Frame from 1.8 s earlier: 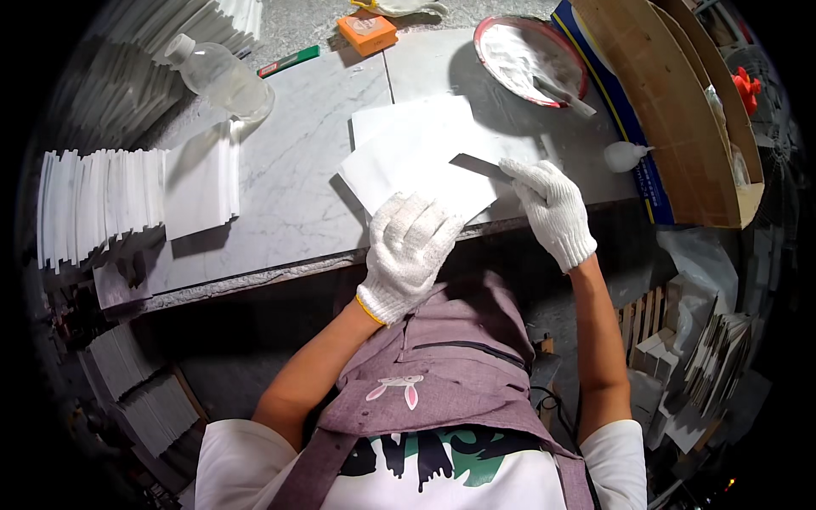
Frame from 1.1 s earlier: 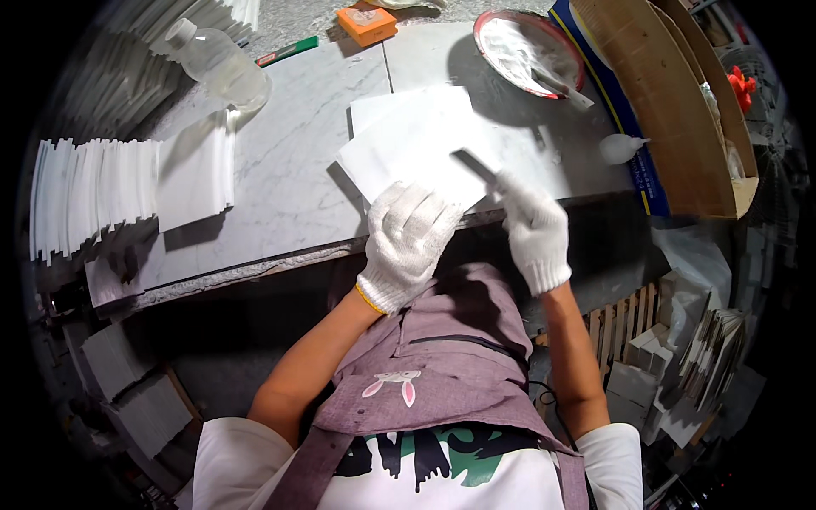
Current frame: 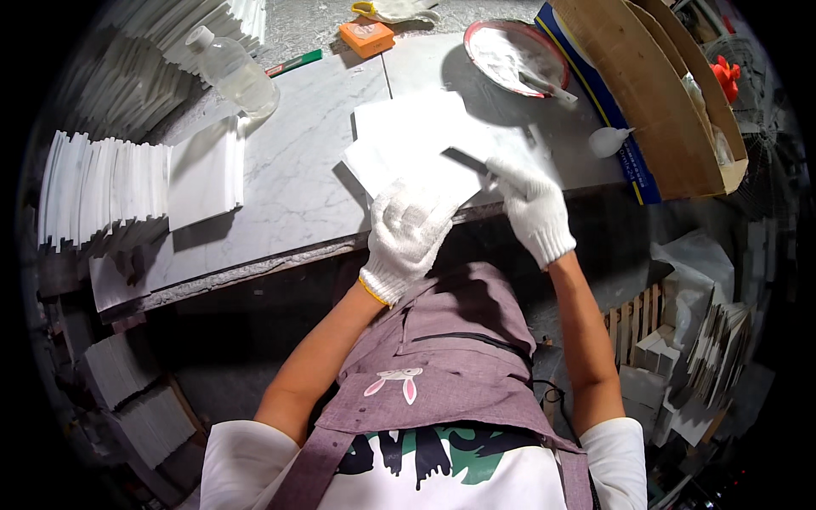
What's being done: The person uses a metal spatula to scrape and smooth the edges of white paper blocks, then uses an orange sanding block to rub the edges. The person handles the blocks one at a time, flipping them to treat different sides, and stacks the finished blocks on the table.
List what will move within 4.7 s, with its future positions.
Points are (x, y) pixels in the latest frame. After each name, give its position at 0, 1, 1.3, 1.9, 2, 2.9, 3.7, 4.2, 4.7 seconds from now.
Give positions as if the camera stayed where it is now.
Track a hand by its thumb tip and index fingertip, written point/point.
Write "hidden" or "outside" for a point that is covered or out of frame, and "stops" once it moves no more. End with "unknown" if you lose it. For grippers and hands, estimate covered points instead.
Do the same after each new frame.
flat metal scraper blade: (467, 161) (502, 248) (558, 209) (535, 187) (527, 190) (488, 182) stops
left hand: (445, 223)/(453, 203) (485, 266)/(456, 270) (478, 246)/(481, 207) (453, 219)/(470, 197) (446, 226)/(464, 205) (437, 236)/(460, 213) stops
right hand: (503, 182)/(491, 164) (500, 280)/(494, 270) (547, 239)/(541, 232) (539, 228)/(542, 193) (536, 229)/(539, 192) (509, 226)/(507, 183) (510, 221)/(504, 183) (505, 223)/(499, 182) (508, 214)/(500, 174)

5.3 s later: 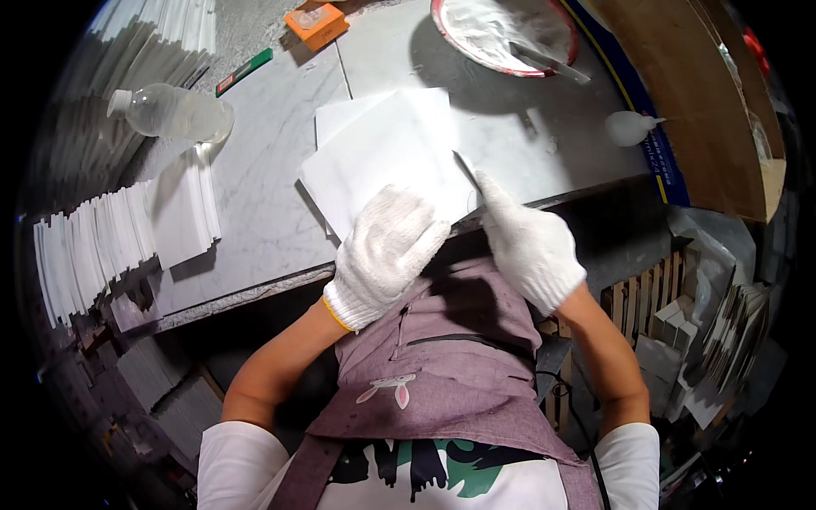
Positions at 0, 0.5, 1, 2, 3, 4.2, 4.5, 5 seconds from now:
white square tile: (389, 175) (391, 174) (377, 170) (373, 173) (377, 181) (387, 217) (368, 209) (447, 241)
flat metal scraper blade: (467, 172) (557, 199) (527, 213) (381, 72) (363, 55) (271, 87) (590, 20) (593, 228)
left hand: (420, 248)/(444, 222) (414, 231)/(435, 202) (393, 229)/(425, 199) (353, 123)/(321, 122) (337, 136)/(315, 137) (342, 196)/(321, 206) (319, 221)/(294, 220) (377, 295)/(370, 286)
right hand: (491, 219)/(484, 172) (544, 240)/(559, 197) (517, 238)/(501, 217) (417, 93)/(411, 78) (383, 83)/(381, 73) (297, 88)/(303, 88) (557, 54)/(518, 42) (570, 246)/(550, 244)

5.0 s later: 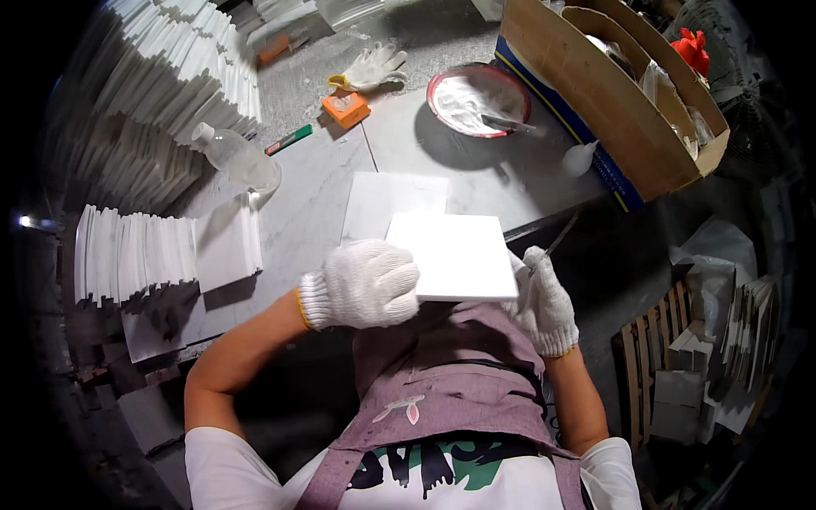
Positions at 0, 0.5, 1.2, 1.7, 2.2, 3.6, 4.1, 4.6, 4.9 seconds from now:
white square tile: (449, 258) (420, 265) (411, 266) (414, 272) (414, 272) (417, 270) (413, 266) (404, 272) (378, 266)
flat metal scraper blade: (560, 237) (484, 273) (478, 227) (450, 260) (455, 265) (481, 288) (531, 189) (557, 276) (474, 216)
left hand: (398, 302)/(393, 290) (374, 294)/(396, 272) (412, 300)/(424, 293) (408, 303)/(425, 295) (408, 304)/(427, 293) (413, 301)/(427, 292) (407, 302)/(425, 294) (391, 297)/(400, 281) (366, 289)/(367, 266)
right hand: (545, 256)/(529, 256) (476, 296)/(457, 292) (501, 253)/(492, 225) (485, 253)/(462, 244) (494, 255)/(467, 247) (511, 300)/(500, 277) (554, 213)/(554, 202) (559, 294)/(558, 285) (491, 246)/(481, 230)

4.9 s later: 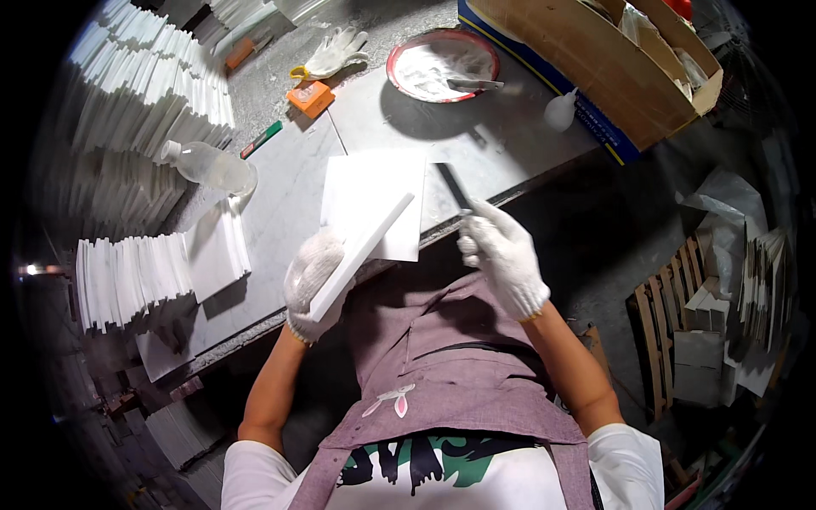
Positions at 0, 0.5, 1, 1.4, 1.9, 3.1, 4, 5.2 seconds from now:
white square tile: (357, 252) (362, 268) (363, 274) (365, 272) (366, 272) (358, 261) (432, 313) (413, 312)
flat metal scraper blade: (453, 187) (390, 210) (386, 223) (388, 219) (395, 228) (486, 209) (549, 255) (562, 237)
left hand: (349, 277)/(345, 254) (344, 303)/(339, 283) (344, 308)/(340, 288) (348, 312)/(342, 289) (350, 315)/(346, 290) (342, 292)/(335, 266) (392, 320)/(382, 270) (373, 302)/(382, 280)
right hand: (474, 217)/(463, 201) (417, 232)/(402, 218) (420, 245)/(400, 234) (421, 244)/(402, 234) (429, 253)/(407, 241) (496, 237)/(473, 208) (543, 269)/(520, 267) (529, 278)/(503, 267)

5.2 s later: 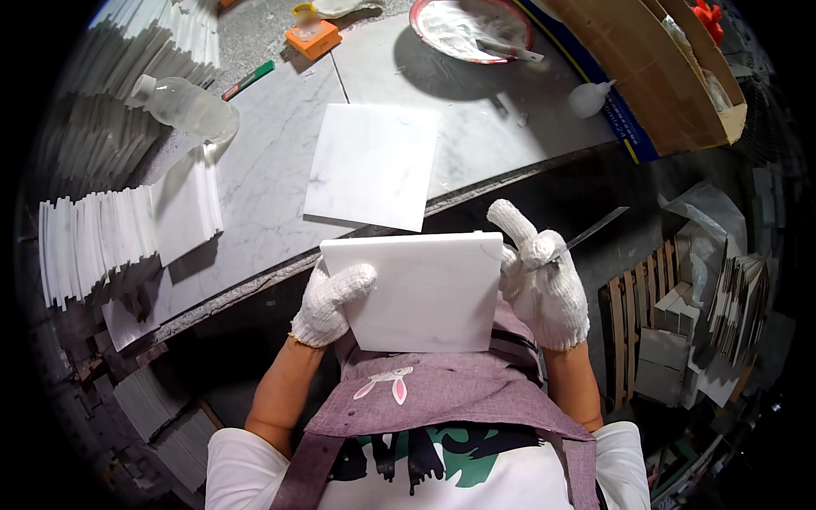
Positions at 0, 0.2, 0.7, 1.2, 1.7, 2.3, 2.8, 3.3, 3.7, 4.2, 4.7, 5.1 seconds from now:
white square tile: (418, 291) (415, 288) (467, 231) (484, 238) (467, 253) (457, 252) (435, 205) (419, 164) (420, 162) (420, 163) (422, 158) (423, 156)
flat metal scraper blade: (594, 228) (594, 217) (639, 200) (608, 236) (582, 225) (550, 213) (524, 35) (492, 51) (482, 58) (481, 65) (482, 90) (488, 89)
left hand: (368, 274)/(378, 249) (365, 272)/(378, 247) (405, 213)/(423, 196) (432, 272)/(436, 229) (414, 244)/(424, 219) (426, 231)/(427, 221) (417, 161)/(418, 165) (416, 124)/(414, 133) (410, 113)/(411, 130) (411, 120)/(405, 135) (418, 119)/(407, 134) (420, 118)/(415, 127)
right hand: (555, 267)/(525, 251) (556, 257)/(528, 245) (607, 240)/(575, 217) (570, 255)/(553, 225) (532, 278)/(525, 255) (521, 245)/(509, 229) (515, 60)/(504, 63) (527, 78)/(526, 63) (515, 75)/(515, 60) (518, 81)/(513, 72) (525, 108)/(521, 93) (532, 112)/(528, 93)

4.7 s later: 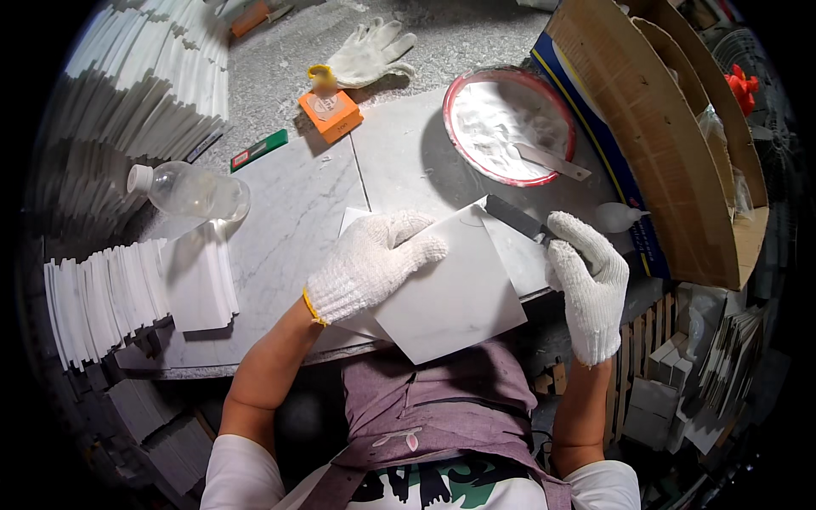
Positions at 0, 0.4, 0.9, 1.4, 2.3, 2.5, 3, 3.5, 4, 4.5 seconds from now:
flat metal scraper blade: (514, 218) (520, 222) (534, 200) (527, 152) (529, 169) stops
small white squeeze bottle with nozzle: (616, 217) (616, 217) (616, 217) (616, 217) (611, 208) (617, 206) (564, 252) (526, 238) (520, 230) (520, 229)
left hand: (444, 246)/(430, 250) (447, 249)/(439, 244) (440, 246)/(434, 246) (431, 250)/(430, 247) (434, 242)/(419, 253) (436, 240)/(417, 255) (441, 232)/(428, 244) (446, 234)/(434, 233) stops
right hand: (554, 244)/(552, 219) (560, 252)/(559, 224) (571, 236)/(575, 211) (556, 180)/(561, 158) (608, 223)/(631, 213) (613, 212)/(626, 206) (572, 268)/(581, 221) (536, 242)/(531, 212) (532, 226)/(524, 203) (531, 224)/(523, 201)

